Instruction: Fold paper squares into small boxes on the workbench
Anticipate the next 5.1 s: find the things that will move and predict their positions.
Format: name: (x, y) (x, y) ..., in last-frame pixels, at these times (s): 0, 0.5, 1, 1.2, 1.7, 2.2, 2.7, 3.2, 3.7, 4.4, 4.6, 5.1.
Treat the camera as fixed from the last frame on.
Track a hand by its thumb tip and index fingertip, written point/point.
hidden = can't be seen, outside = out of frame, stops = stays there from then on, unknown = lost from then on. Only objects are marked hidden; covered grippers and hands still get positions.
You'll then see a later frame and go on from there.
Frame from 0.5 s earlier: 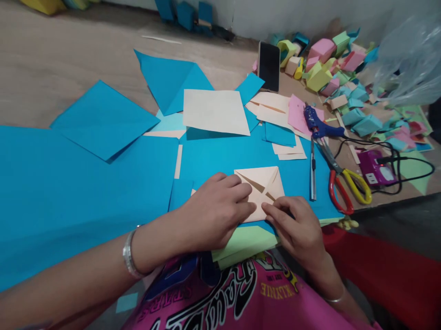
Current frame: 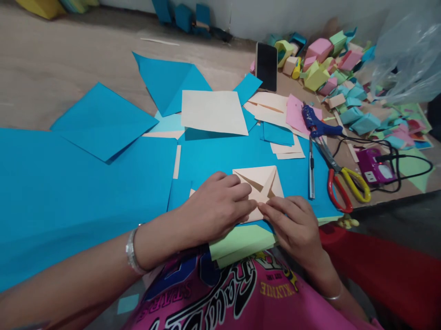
left hand: (251, 215)/(252, 207) (253, 217)/(250, 207) (252, 207)/(244, 209) (253, 206)/(245, 209) (258, 207)/(250, 206) (256, 205)/(251, 206) (256, 205)/(252, 206) (255, 205)/(251, 207) (255, 205)/(250, 207) (255, 206)/(249, 206) (259, 213)/(251, 208) (254, 224)/(250, 207)
right hand: (269, 214)/(260, 206) (269, 215)/(259, 204) (269, 215)/(259, 204) (270, 217)/(261, 208) (271, 220)/(263, 213) (260, 231)/(251, 223) (262, 233)/(249, 225) (259, 233)/(246, 224) (260, 232)/(245, 227) (250, 245)/(241, 249) (282, 236)/(268, 232) (295, 228)/(282, 213)

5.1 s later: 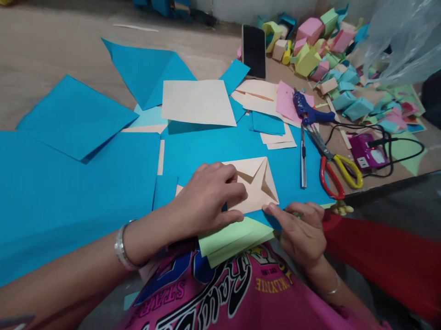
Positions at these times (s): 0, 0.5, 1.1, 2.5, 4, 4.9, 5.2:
peach folded paper square: (252, 185) (251, 186) (243, 188) (239, 172) (233, 168) (217, 140) (217, 142)
left hand: (245, 217)/(240, 200) (245, 217)/(239, 201) (233, 184)/(236, 179) (226, 177)/(218, 183) (218, 162)/(208, 168) (204, 136)/(198, 143) (202, 138)/(196, 146)
right hand: (286, 219)/(270, 205) (293, 224)/(279, 208) (261, 208)/(251, 196) (264, 175)/(258, 177) (254, 165)/(250, 163) (301, 165)/(293, 166) (304, 163)/(305, 149)

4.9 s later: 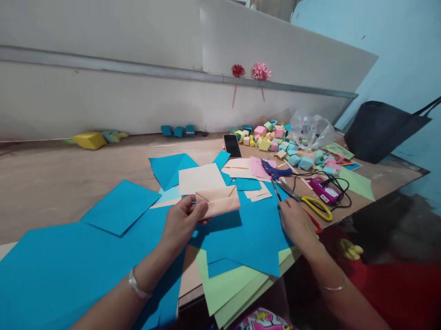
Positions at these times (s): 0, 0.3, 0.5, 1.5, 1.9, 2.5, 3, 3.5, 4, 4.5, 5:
peach folded paper square: (218, 203) (218, 204) (220, 205) (207, 196) (208, 196) (209, 198) (214, 200) (214, 203) (217, 206) (219, 201) (212, 206)
left hand: (211, 202)/(206, 207) (209, 203)/(205, 209) (210, 204)/(207, 211) (200, 199)/(196, 206) (200, 198)/(196, 203) (202, 201)/(197, 204) (210, 205)/(204, 205) (210, 208)/(203, 205) (208, 214)/(208, 205) (212, 212)/(210, 204) (211, 209)/(205, 207)
right hand: (284, 210)/(279, 212) (286, 208)/(284, 196) (290, 207)/(286, 201) (224, 196)/(223, 201) (225, 197)/(228, 200) (224, 197)/(227, 192) (225, 198)/(231, 202) (225, 200)/(230, 202) (230, 202)/(223, 197) (231, 198)/(226, 196) (226, 204)/(221, 205)

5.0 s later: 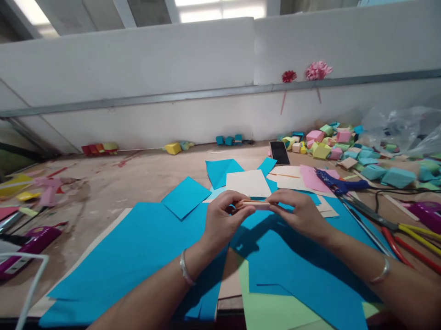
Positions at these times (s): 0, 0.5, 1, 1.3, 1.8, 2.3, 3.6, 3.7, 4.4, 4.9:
peach folded paper square: (256, 205) (247, 214) (259, 223) (260, 221) (260, 222) (262, 229) (258, 221) stops
left hand: (256, 208)/(249, 205) (260, 217)/(265, 219) (268, 227)/(270, 229) (268, 225)/(270, 226) (268, 228)/(266, 234) (273, 234)/(267, 242) (262, 222)/(268, 227) (261, 222)/(266, 228) (263, 223)/(266, 222) (263, 225)/(267, 231)
right hand: (271, 206)/(266, 207) (264, 217)/(258, 214) (270, 223)/(271, 220) (268, 224)/(269, 222) (267, 229)/(262, 224) (273, 232)/(264, 231) (278, 225)/(273, 216) (278, 225)/(275, 221) (273, 220)/(271, 221) (273, 219)/(273, 221)

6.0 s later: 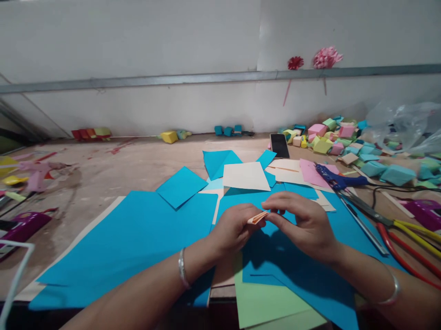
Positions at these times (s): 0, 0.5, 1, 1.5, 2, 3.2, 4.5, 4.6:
peach folded paper square: (257, 218) (258, 222) (261, 218) (263, 225) (257, 204) (263, 224) (262, 205) (262, 206)
left hand: (264, 221)/(264, 229) (265, 226)/(266, 233) (272, 233)/(262, 209) (264, 220)/(259, 222) (256, 202)/(257, 222) (260, 239)/(274, 236) (255, 204)/(256, 213) (255, 205)/(255, 215)
right hand: (269, 216)/(264, 208) (270, 220)/(262, 217) (274, 216)/(268, 216) (270, 219)/(270, 223) (274, 229)/(266, 231) (280, 208)/(274, 198) (275, 197)/(274, 199) (275, 199)/(273, 201)

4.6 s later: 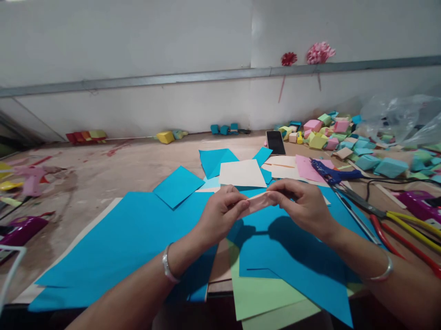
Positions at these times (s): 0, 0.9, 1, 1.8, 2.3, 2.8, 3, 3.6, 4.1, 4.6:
peach folded paper square: (257, 203) (256, 212) (255, 205) (259, 204) (253, 210) (258, 215) (258, 206) (255, 215) stops
left hand: (250, 201)/(250, 212) (251, 208)/(255, 209) (248, 203)/(252, 203) (255, 211)/(256, 216) (253, 210)/(251, 216) (260, 217)/(258, 224) (256, 204)/(247, 226) (246, 214)/(248, 217) (239, 215)/(251, 222) (241, 219)/(249, 228)
right hand: (269, 195)/(268, 197) (262, 208)/(263, 210) (265, 200)/(267, 203) (256, 214)/(260, 218) (265, 204)/(267, 212) (266, 200)/(268, 211) (272, 191)/(274, 200) (268, 206)/(270, 212) (268, 203)/(270, 207) (266, 207)/(269, 216)

